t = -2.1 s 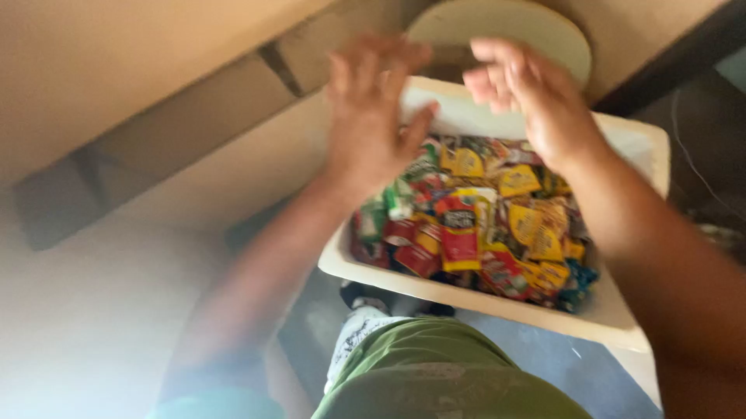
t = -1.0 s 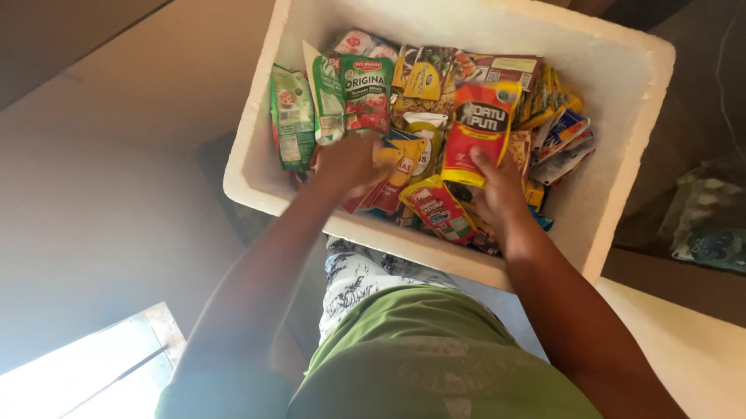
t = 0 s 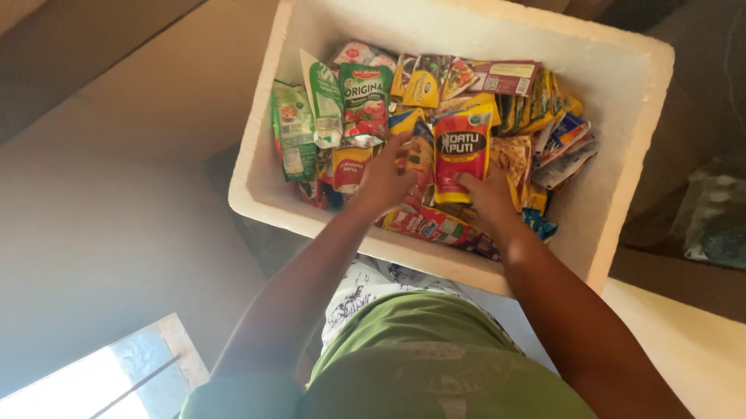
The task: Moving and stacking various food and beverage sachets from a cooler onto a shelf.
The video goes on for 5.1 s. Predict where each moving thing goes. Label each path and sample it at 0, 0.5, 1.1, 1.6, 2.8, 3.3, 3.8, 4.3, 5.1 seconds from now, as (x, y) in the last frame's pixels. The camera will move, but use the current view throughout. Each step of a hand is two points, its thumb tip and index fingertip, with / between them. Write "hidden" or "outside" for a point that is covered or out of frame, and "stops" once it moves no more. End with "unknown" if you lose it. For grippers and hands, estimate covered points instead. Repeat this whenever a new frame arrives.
red and yellow Datu Puti soy sauce pouch: (462, 155) (506, 131) (479, 112) (448, 89) outside outside outside stops
green and white Silver Swan vinegar pouch: (323, 101) (317, 100) (413, 188) (357, 250) outside outside hidden hidden hidden
green Del Monte tomato sauce pouch: (365, 102) (365, 102) (365, 102) (365, 102) (365, 102) (365, 102) (365, 102) (365, 102) (379, 179)
yellow and red Mang Tomas sauce pouch: (413, 145) (448, 199) (448, 199) (448, 199) (448, 199) (448, 199) (448, 199) (448, 199) hidden
left hand: (420, 174)/(414, 129) (350, 131)/(306, 101) (440, 219)/(441, 195) (386, 182)/(371, 155) outside outside outside (269, 124)/(266, 73) (379, 185)/(374, 172)
right hand: (458, 175)/(461, 160) (482, 163)/(499, 142) (450, 172)/(431, 171) (424, 153)/(421, 129) outside outside outside (293, 28)/outside (417, 165)/(379, 173)

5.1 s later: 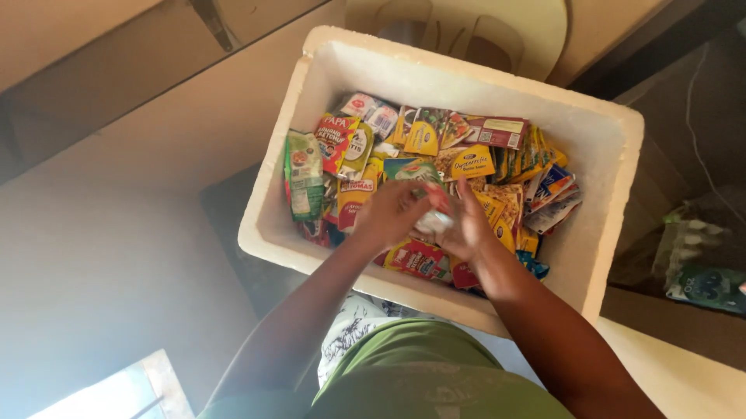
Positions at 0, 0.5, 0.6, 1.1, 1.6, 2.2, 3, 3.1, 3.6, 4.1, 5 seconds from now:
green Del Monte tomato sauce pouch: (424, 192) (426, 204) (424, 203) (450, 179) (499, 167) (375, 102) outside outside outside outside hidden
green Del Monte tomato sauce pouch: (304, 175) (323, 178) (331, 175) (442, 245) (486, 289) (165, 289) outside outside outside hidden hidden
left hand: (424, 198)/(415, 187) (346, 204)/(315, 192) (355, 205)/(317, 186) (445, 237)/(420, 199) (440, 241)/(417, 224) (249, 196)/(228, 176) outside outside outside outside (393, 197)/(391, 171)
right hand: (457, 181)/(420, 189) (434, 224)/(426, 206) (432, 224)/(425, 208) (461, 205)/(436, 187) (460, 207)/(466, 188) (376, 116)/(378, 80) outside outside outside outside (432, 162)/(423, 158)

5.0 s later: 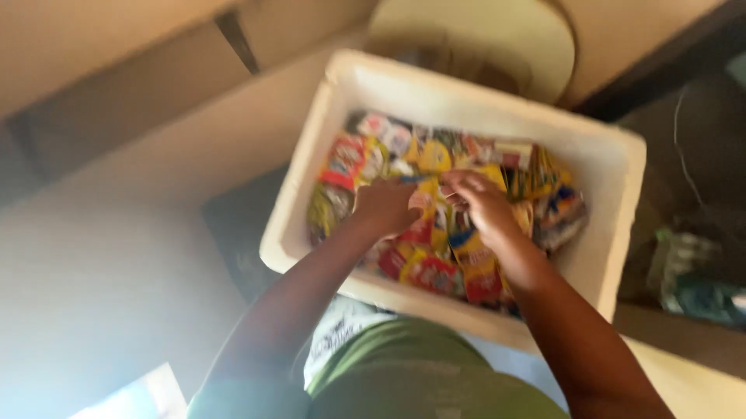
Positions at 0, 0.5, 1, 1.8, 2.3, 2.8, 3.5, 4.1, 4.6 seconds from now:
olive yellow patis pouch: hidden (423, 179) hidden hidden (454, 205) (451, 212) (446, 221) (461, 209) (426, 172)
olive yellow patis pouch: (373, 159) (373, 159) (373, 159) (373, 159) (366, 147) (425, 194) (435, 210) (449, 200) (419, 161)
olive yellow patis pouch: hidden (391, 153) (391, 153) (391, 153) (391, 153) (391, 153) (398, 180) (413, 190) (390, 203)
yellow and red Mang Tomas sauce pouch: (478, 268) (458, 227) (441, 232) (422, 273) stops
yellow and red Mang Tomas sauce pouch: hidden (392, 180) (417, 181) (394, 218) (380, 239) stops
left hand: (423, 215)/(418, 189) (395, 208)/(394, 169) (422, 203)/(414, 172) (417, 202)/(418, 194) (366, 187)/(378, 158) (432, 225)/(440, 213) (411, 202)/(376, 173) (437, 182)/(397, 167) (388, 210)/(368, 168)
right hand: (458, 180)/(448, 176) (458, 208)/(461, 189) (441, 244)/(448, 223) (454, 235)/(462, 208) (448, 217)/(445, 213) (460, 214)/(441, 214) (450, 228)/(452, 212) (472, 217)/(466, 200) (420, 199)/(412, 182)

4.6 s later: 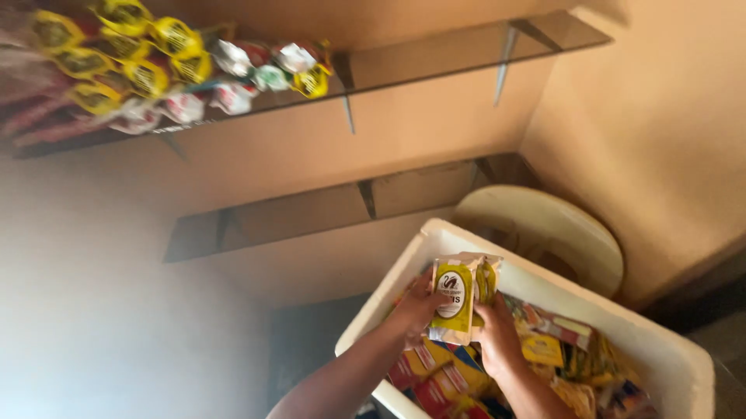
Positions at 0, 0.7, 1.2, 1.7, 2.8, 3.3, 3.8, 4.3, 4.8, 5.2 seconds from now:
olive yellow patis pouch: (485, 285) (314, 45) (333, 99) (327, 99) hidden hidden hidden hidden hidden hidden
olive yellow patis pouch: (480, 285) (312, 45) hidden hidden hidden hidden hidden hidden hidden hidden
olive yellow patis pouch: (451, 299) (244, 23) (254, 66) (190, 43) stops
yellow and red Mang Tomas sauce pouch: (429, 363) (429, 363) (429, 363) (429, 363) (429, 363) (429, 363) (441, 327) (476, 305) (514, 310) (495, 312)
yellow and red Mang Tomas sauce pouch: hidden hidden hidden hidden hidden hidden (424, 325) (430, 335) (429, 349) (429, 349)
red Papa banana ketchup pouch: (417, 277) (417, 277) (417, 277) (417, 277) (417, 277) (417, 277) (417, 277) (417, 277) (407, 259) (469, 271)
left hand: (449, 300)/(440, 269) (267, 31)/(265, 10) (272, 60)/(268, 61) (271, 55)/(258, 47) (399, 156)/(405, 136) (455, 292)/(459, 285) (425, 326)/(418, 282) (432, 325)/(426, 307) (402, 285)/(403, 264) (440, 283)/(438, 258)
right hand: (476, 303)/(472, 290) (312, 44)/(322, 17) (318, 70)/(319, 69) (301, 54)/(311, 93) (420, 116)/(401, 117) (466, 301)/(462, 292) (437, 328)/(455, 313) (482, 300)/(485, 294) (532, 285)/(527, 283) (507, 292)/(507, 286)

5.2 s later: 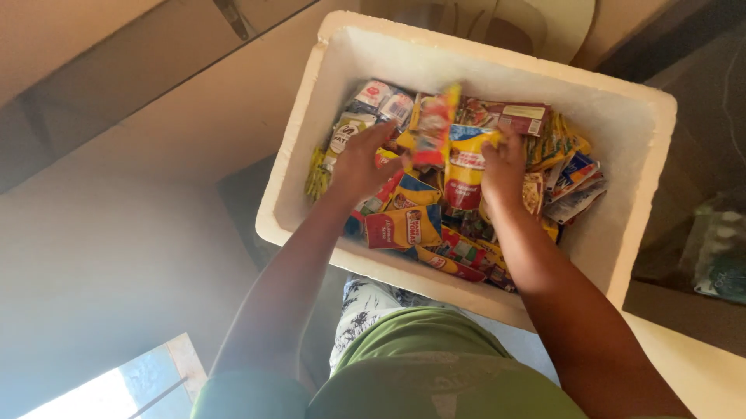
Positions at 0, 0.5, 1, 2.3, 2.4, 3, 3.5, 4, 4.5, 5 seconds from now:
olive yellow patis pouch: (346, 137) (382, 150) (416, 169) hidden hidden hidden hidden hidden hidden hidden
olive yellow patis pouch: hidden (351, 135) (353, 144) outside outside outside outside hidden hidden hidden
yellow and red Mang Tomas sauce pouch: (403, 227) (403, 227) (403, 227) (403, 227) (403, 227) (403, 227) (403, 227) (403, 227) (403, 227) (374, 218)
red Papa banana ketchup pouch: (382, 186) (382, 186) (382, 186) (382, 186) (382, 186) (382, 186) (382, 186) (382, 186) (382, 186) (358, 163)
left hand: (398, 156)/(388, 121) (392, 175)/(378, 151) (361, 172)/(348, 153) outside unknown
right hand: (482, 142)/(481, 132) (415, 165)/(410, 156) (420, 193)/(412, 185) outside outside unknown

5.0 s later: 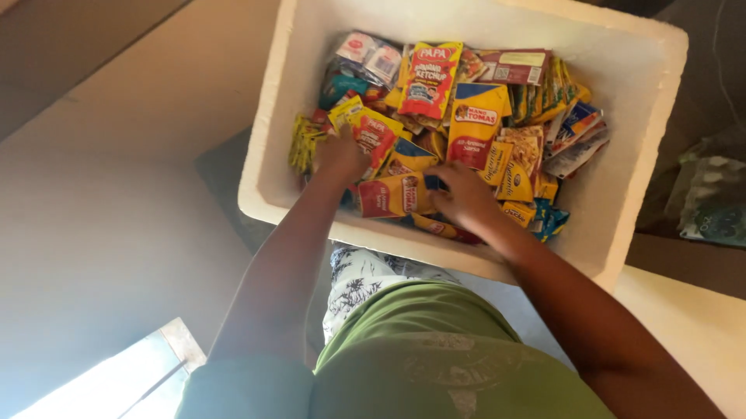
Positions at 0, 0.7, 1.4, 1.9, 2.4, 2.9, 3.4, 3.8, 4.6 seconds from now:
yellow and red Mang Tomas sauce pouch: (396, 196) (400, 178) (407, 166) (407, 166) (407, 166) (407, 166) hidden hidden hidden
red Papa banana ketchup pouch: (430, 79) (430, 79) (423, 71) (457, 89) (504, 156) (495, 169) (482, 174) (425, 155) hidden
red Papa banana ketchup pouch: (373, 140) (373, 105) (351, 116) (424, 118) (485, 165) (498, 192) (484, 189) (448, 155) hidden
red Papa banana ketchup pouch: hidden (446, 213) (446, 213) (446, 213) (446, 213) (459, 229) (421, 197) (379, 164) hidden
left hand: (366, 154)/(345, 122) (364, 128)/(351, 106) (348, 122)/(335, 105) (412, 122)/(412, 108) (455, 208)/(446, 206) (441, 217)/(440, 214) (429, 140)/(432, 130) (405, 206)/(391, 174) unknown
right hand: (429, 194)/(430, 171) (420, 166)/(421, 151) (423, 90)/(454, 40) (465, 118)/(461, 107) (491, 175)/(491, 158) (513, 208)/(497, 180) (494, 206)/(475, 178) (455, 174)/(439, 153) unknown

